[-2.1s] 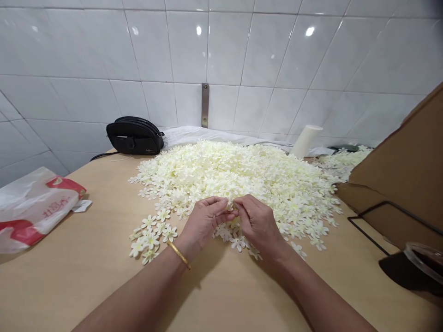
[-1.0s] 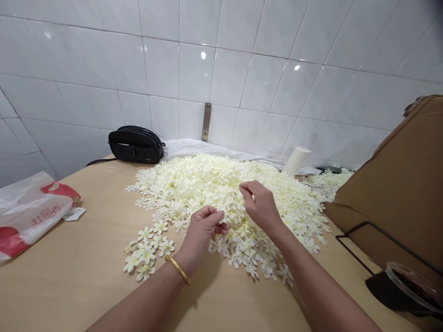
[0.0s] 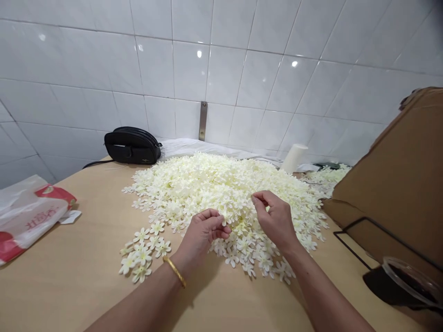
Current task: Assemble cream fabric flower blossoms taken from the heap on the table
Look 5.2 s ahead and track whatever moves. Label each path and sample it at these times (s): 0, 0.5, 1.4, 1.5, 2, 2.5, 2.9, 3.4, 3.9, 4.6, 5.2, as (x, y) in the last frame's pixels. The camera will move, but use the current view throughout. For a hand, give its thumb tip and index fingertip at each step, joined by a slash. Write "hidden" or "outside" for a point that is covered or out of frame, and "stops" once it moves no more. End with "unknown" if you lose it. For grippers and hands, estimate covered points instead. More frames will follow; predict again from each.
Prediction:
cream fabric blossom on a small stem: (226, 219) (226, 250) (235, 280) (235, 279) (237, 286) (235, 285) (235, 284) (232, 280) (232, 282) (231, 281) (231, 286)
left hand: (226, 217)/(220, 218) (230, 246)/(224, 251) (236, 280)/(234, 285) (236, 281)/(236, 285) (240, 293)/(237, 292) (237, 297)/(231, 288) (238, 292)/(230, 288) (235, 286)/(226, 279) (234, 285)/(226, 282) (233, 286)/(226, 283) (233, 290)/(227, 288)
right hand: (254, 199)/(251, 203) (249, 217)/(243, 219) (247, 285)/(241, 293) (245, 288)/(239, 290) (248, 288)/(241, 291) (244, 301)/(236, 289) (249, 296)/(236, 287) (266, 260)/(263, 262) (246, 238)/(237, 237) (244, 221)/(237, 220) (240, 240)/(238, 246)

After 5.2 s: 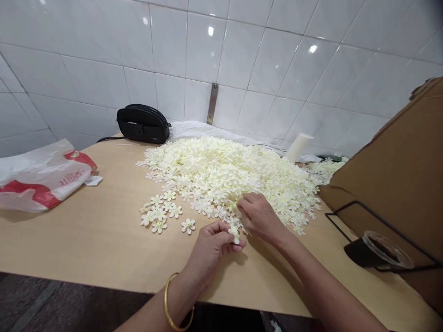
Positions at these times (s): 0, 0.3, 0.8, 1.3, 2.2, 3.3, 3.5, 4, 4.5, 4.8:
cream fabric blossom on a small stem: (235, 234) (233, 235) (233, 233) (234, 234) (234, 234) (235, 235) (241, 242) (248, 260) stops
left hand: (236, 236)/(232, 235) (235, 237)/(229, 235) (234, 236)/(227, 234) (235, 236)/(229, 233) (238, 238)/(231, 237) (237, 236)/(231, 235) (244, 249)/(239, 245) (250, 265)/(247, 261) stops
right hand: (243, 207)/(241, 212) (249, 181)/(247, 184) (227, 159)/(227, 161) (248, 171)/(244, 172) (237, 209)/(235, 212) (252, 172)/(246, 173) (242, 193)/(237, 196) (231, 213)/(223, 216) (236, 208)/(226, 204) (235, 199)/(232, 204)

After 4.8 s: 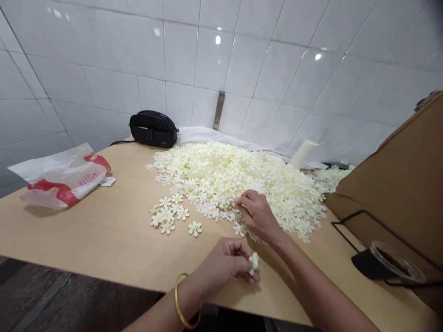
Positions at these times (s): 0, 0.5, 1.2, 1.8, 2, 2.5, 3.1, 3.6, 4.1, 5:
cream fabric blossom on a small stem: (254, 263) (252, 259) (243, 184) (235, 189) (233, 190) (229, 187) (241, 198) stops
left hand: (256, 271)/(252, 264) (254, 267)/(253, 261) (239, 184)/(236, 182) (232, 190)/(230, 187) (230, 189)/(229, 186) (229, 188)/(224, 185) (244, 199)/(240, 197) (241, 200)/(237, 197) (239, 194)/(233, 193) (240, 196)/(238, 198)
right hand: (241, 205)/(238, 210) (246, 164)/(244, 168) (265, 234)/(264, 216) (276, 223)/(281, 207) (282, 218)/(289, 208) (259, 188)/(256, 180) (249, 202)/(242, 201) (256, 194)/(253, 196) (249, 169)/(246, 169) (248, 205)/(239, 199)

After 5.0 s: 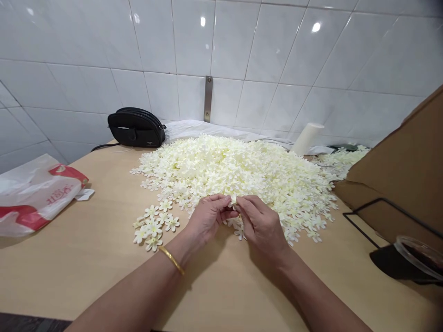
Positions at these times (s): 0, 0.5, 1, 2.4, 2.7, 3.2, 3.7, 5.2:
cream fabric blossom on a small stem: (233, 201) (237, 206) (236, 203) (228, 211) (226, 207) (235, 206) (225, 206) (219, 204)
left hand: (234, 200)/(232, 203) (237, 205)/(232, 204) (234, 205)/(228, 203) (229, 192)/(235, 200) (233, 198)/(232, 202) (240, 202)/(232, 213) (232, 195)/(226, 207) (223, 187)/(223, 203)
right hand: (244, 209)/(233, 203) (247, 207)/(240, 212) (245, 203)/(242, 206) (245, 201)/(236, 200) (250, 194)/(242, 189) (241, 199)/(240, 202) (249, 191)/(248, 189) (224, 158)/(221, 160)

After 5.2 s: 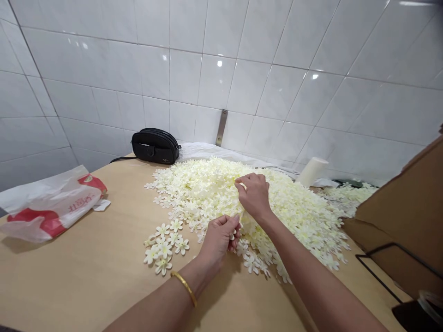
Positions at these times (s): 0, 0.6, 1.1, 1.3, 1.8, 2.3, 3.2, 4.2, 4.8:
cream fabric blossom on a small stem: (235, 231) (247, 246) (258, 238) (257, 239) (252, 237) (248, 235) (248, 244) (252, 238) (251, 238)
left hand: (240, 214)/(238, 230) (245, 221)/(253, 236) (260, 248)/(259, 229) (261, 247)/(258, 233) (259, 240)/(253, 232) (253, 235)/(248, 227) (257, 234)/(250, 240) (253, 224)/(251, 239) (255, 228)/(243, 238)
right hand: (239, 185)/(236, 186) (256, 252)/(246, 252) (269, 245)/(262, 250) (266, 238)/(265, 248) (280, 226)/(277, 233) (265, 202)/(258, 199) (262, 233)/(261, 240) (265, 236)/(269, 249) (262, 239)/(259, 246)

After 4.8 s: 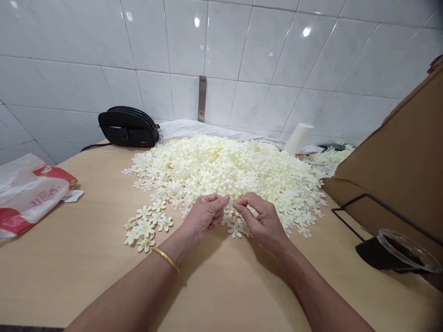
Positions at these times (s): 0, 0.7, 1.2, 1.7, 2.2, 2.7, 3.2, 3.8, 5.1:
cream fabric blossom on a small stem: (229, 207) (223, 208) (220, 205) (222, 210) (224, 214) (219, 211) (219, 205) (222, 208) (219, 204)
left hand: (231, 197)/(221, 208) (228, 199)/(222, 204) (226, 194)/(222, 199) (230, 150)/(224, 151) (229, 188)/(238, 207) (223, 205)/(225, 200) (221, 209)/(221, 199) (223, 206)/(219, 207) (224, 208)/(220, 210)
right hand: (240, 206)/(237, 213) (255, 183)/(251, 182) (242, 192)/(237, 191) (253, 186)/(247, 185) (248, 192)/(244, 194) (229, 213)/(226, 208) (230, 211)/(220, 210) (230, 208)/(228, 218) (228, 211)/(222, 213)

